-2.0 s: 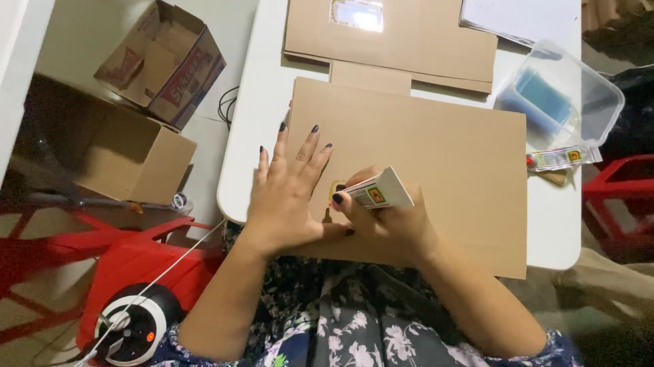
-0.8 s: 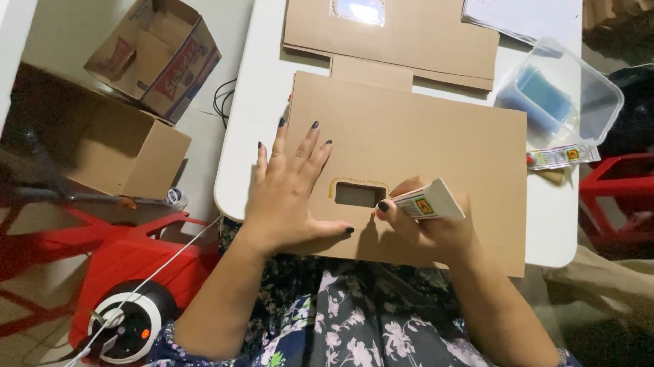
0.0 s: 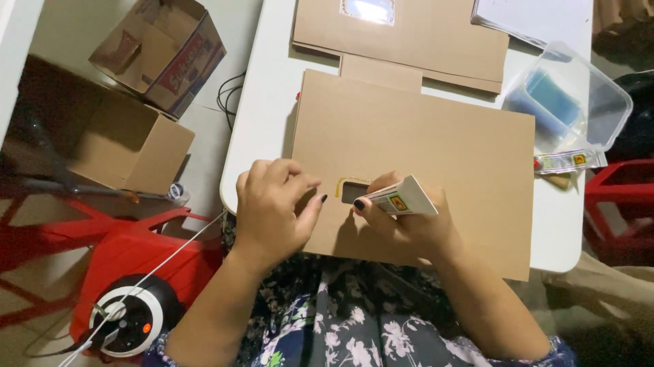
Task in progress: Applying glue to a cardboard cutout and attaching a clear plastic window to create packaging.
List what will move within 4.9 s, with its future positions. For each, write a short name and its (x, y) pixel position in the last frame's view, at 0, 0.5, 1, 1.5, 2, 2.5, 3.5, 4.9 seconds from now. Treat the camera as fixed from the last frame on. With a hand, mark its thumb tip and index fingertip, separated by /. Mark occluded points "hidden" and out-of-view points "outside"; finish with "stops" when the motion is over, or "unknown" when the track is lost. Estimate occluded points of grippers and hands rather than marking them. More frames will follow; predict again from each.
white glue tube with red nozzle: (398, 199) (377, 192) (383, 194) (422, 207) (395, 200) (407, 200) (487, 203) (580, 188)
left hand: (321, 201)/(317, 187) (321, 206)/(315, 199) (318, 201)/(316, 195) (323, 147)/(331, 131) (331, 153)/(334, 140) (330, 154)/(334, 141) (329, 151)/(334, 139) (331, 154)/(339, 141)
right hand: (359, 206)/(365, 199) (342, 197)/(347, 190) (344, 198)/(350, 188) (373, 209)/(378, 197) (356, 206)/(362, 200) (367, 204)/(374, 200) (441, 203)/(442, 195) (571, 194)/(577, 172)

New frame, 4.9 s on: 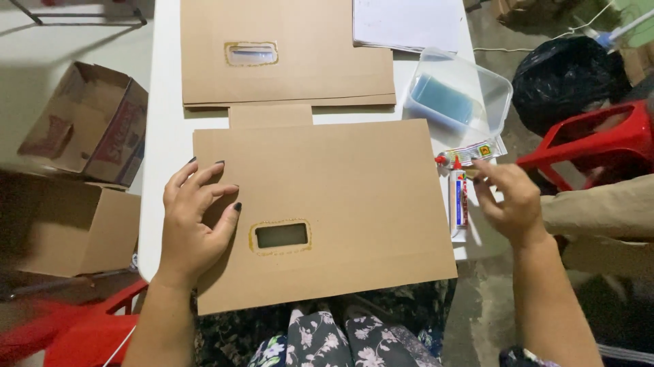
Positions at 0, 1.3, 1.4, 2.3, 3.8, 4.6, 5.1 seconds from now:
clear plastic window piece: hidden (374, 168) (346, 189) (284, 231) stops
left hand: (231, 206)/(235, 192) (274, 207)/(272, 179) (297, 210)/(296, 180) (252, 235)/(255, 230) (252, 227)/(251, 224) (254, 227)/(251, 221) (276, 306)/(251, 255)
right hand: (480, 182)/(475, 162) (399, 166)/(400, 155) (374, 190)/(373, 178) (319, 231)/(311, 219) (308, 224)/(303, 214) (327, 247)/(311, 239) (313, 291)/(311, 249)

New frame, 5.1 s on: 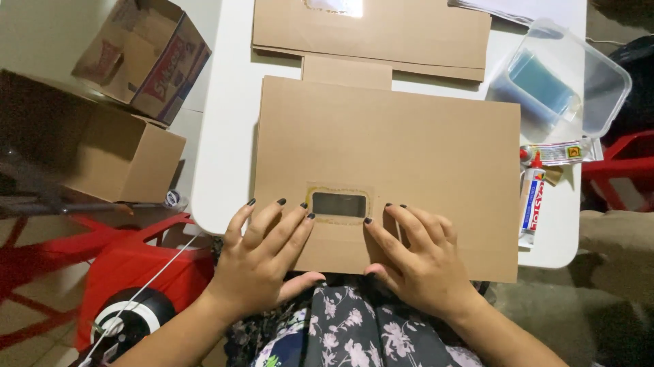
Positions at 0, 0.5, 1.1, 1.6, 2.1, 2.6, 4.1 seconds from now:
left hand: (326, 275)/(309, 220) (326, 273)/(307, 223) (307, 187)/(304, 165) (308, 184)/(300, 162) (309, 185)/(302, 163) (366, 266)/(356, 220) (370, 275)/(359, 228)
right hand: (368, 268)/(370, 225) (368, 263)/(371, 226) (367, 263)/(369, 226) (368, 262)/(370, 226) (366, 262)/(370, 226) (368, 262)/(369, 225) (397, 215)/(389, 200)

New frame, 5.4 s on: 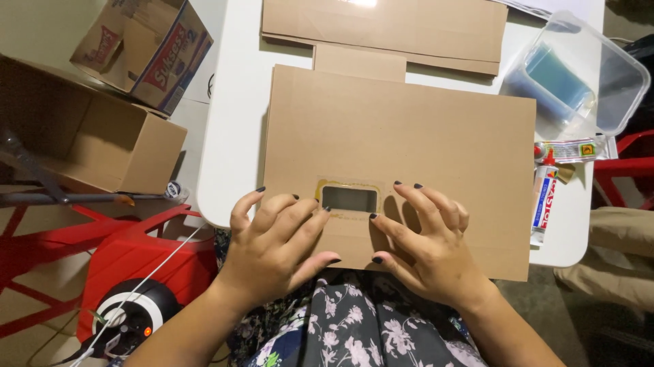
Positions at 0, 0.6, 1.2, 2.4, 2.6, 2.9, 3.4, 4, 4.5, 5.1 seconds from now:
left hand: (340, 252)/(325, 215) (302, 214)/(306, 193) (316, 182)/(307, 153) (314, 181)/(309, 159) (316, 163)/(309, 161) (339, 173)/(327, 149) (339, 175)/(326, 151) (340, 176)/(325, 155) (320, 153)/(314, 141) (319, 243)/(319, 221)
right hand: (376, 253)/(378, 222) (362, 256)/(370, 214) (330, 246)/(332, 187) (392, 206)/(400, 207) (416, 201)/(403, 188) (359, 235)/(366, 194) (359, 238)/(366, 192) (365, 238)/(371, 194) (414, 221)/(412, 225) (335, 273)/(340, 222)

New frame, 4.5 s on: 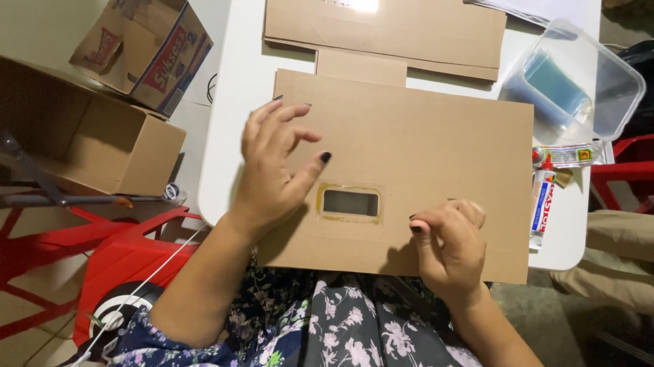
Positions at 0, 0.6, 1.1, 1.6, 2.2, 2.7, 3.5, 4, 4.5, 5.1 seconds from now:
left hand: (323, 156)/(316, 144) (320, 246)/(320, 224) (322, 237)/(316, 207) (314, 224)/(312, 216) (318, 204)/(304, 169) (316, 208)/(306, 171) (313, 206)/(319, 187) (246, 121)/(248, 97) (258, 79)/(260, 56) (267, 73)/(277, 71)
right hand: (415, 224)/(413, 228) (337, 276)/(341, 225) (338, 276)/(342, 225) (337, 278)/(342, 225) (337, 278)/(343, 224) (337, 279)/(343, 225) (375, 265)/(382, 212) (378, 255)/(386, 209) stops

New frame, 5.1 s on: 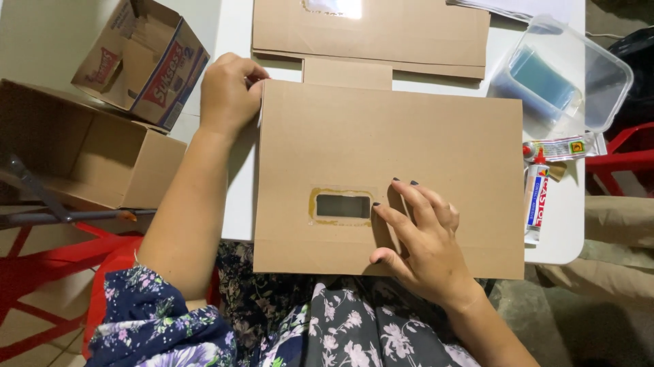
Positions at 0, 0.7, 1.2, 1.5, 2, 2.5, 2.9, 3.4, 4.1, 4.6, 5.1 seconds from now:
left hand: (257, 84)/(267, 80) (308, 160)/(297, 114) (321, 205)/(303, 149) (321, 221)/(319, 168) (287, 206)/(252, 156) (296, 214)/(258, 153) (359, 270)/(353, 222) (339, 265)/(336, 223) (309, 287)/(310, 217) (337, 289)/(306, 203) (316, 185)/(298, 188)
right hand: (371, 256)/(379, 211) (370, 266)/(375, 211) (405, 252)/(420, 191) (448, 242)/(476, 193) (476, 229)/(517, 189) (473, 231)/(506, 191) (369, 277)/(371, 225) (367, 286)/(370, 227) (343, 281)/(347, 227) (347, 276)/(349, 224) (335, 236)/(341, 192)

